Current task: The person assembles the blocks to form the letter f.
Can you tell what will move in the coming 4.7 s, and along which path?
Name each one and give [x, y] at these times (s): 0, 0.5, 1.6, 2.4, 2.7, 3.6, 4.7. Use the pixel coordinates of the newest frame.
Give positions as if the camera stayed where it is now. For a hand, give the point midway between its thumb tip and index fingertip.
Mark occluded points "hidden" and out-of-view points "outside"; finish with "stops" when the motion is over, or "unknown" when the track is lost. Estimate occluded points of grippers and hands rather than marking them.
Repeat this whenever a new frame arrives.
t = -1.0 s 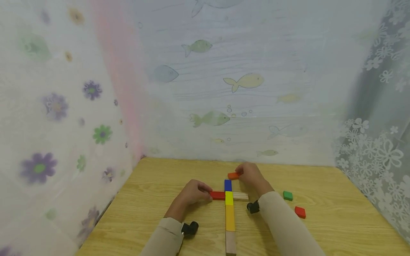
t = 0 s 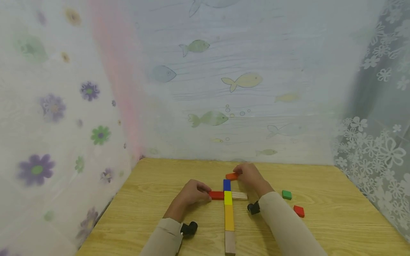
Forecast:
right hand: [235, 175] [235, 174] [238, 173] [247, 173] [255, 172] [281, 183] [285, 193]

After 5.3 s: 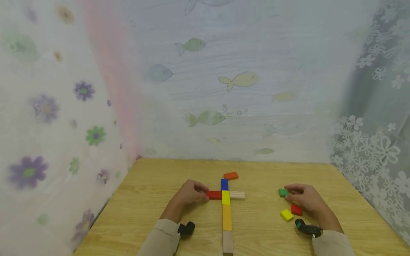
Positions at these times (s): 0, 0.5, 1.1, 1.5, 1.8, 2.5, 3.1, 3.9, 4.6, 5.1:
green square block: [283, 193] [283, 193] [283, 192] [284, 192] [283, 190] [274, 176] [259, 172] [248, 173] [244, 173] [243, 174]
right hand: [282, 192] [282, 193] [282, 193] [283, 192] [282, 189] [273, 178] [258, 173] [248, 175] [244, 175] [243, 175]

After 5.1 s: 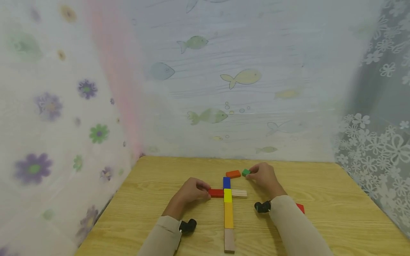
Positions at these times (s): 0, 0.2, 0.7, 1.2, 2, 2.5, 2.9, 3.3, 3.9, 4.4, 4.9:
right hand: [246, 174] [245, 174] [244, 174] [244, 174] [244, 174] [245, 174] [247, 174] [253, 178] [268, 184] [283, 195] [295, 203]

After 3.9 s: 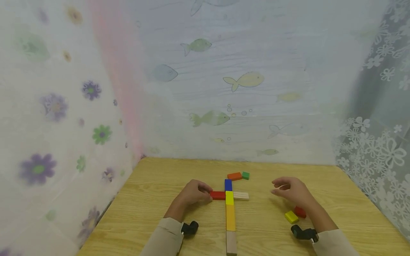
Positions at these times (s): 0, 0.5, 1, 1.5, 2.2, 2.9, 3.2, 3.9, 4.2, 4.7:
red square block: [300, 212] [300, 212] [303, 215] [303, 214] [303, 214] [300, 209] [298, 204] [290, 184] [285, 179] [274, 176]
right hand: [270, 187] [285, 197] [297, 206] [301, 212] [300, 212] [297, 208] [295, 204] [285, 185] [280, 180] [271, 177]

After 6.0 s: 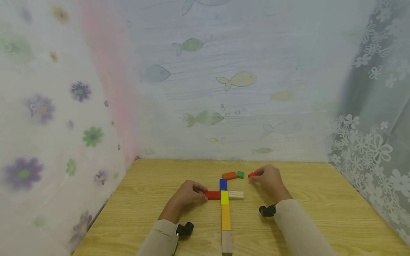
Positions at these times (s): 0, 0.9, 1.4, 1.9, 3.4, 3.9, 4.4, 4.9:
right hand: [250, 177] [247, 178] [247, 178] [246, 178] [250, 176] [262, 182] [281, 196] [285, 207]

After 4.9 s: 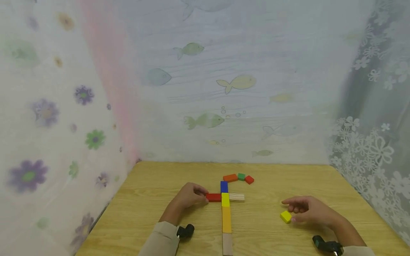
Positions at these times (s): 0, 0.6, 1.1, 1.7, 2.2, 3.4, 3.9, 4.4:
yellow square block: [286, 216] [287, 216] [286, 216] [285, 212] [280, 208] [263, 182] [258, 180] [256, 184]
right hand: [286, 209] [286, 212] [286, 214] [285, 211] [280, 207] [261, 182] [258, 181] [255, 185]

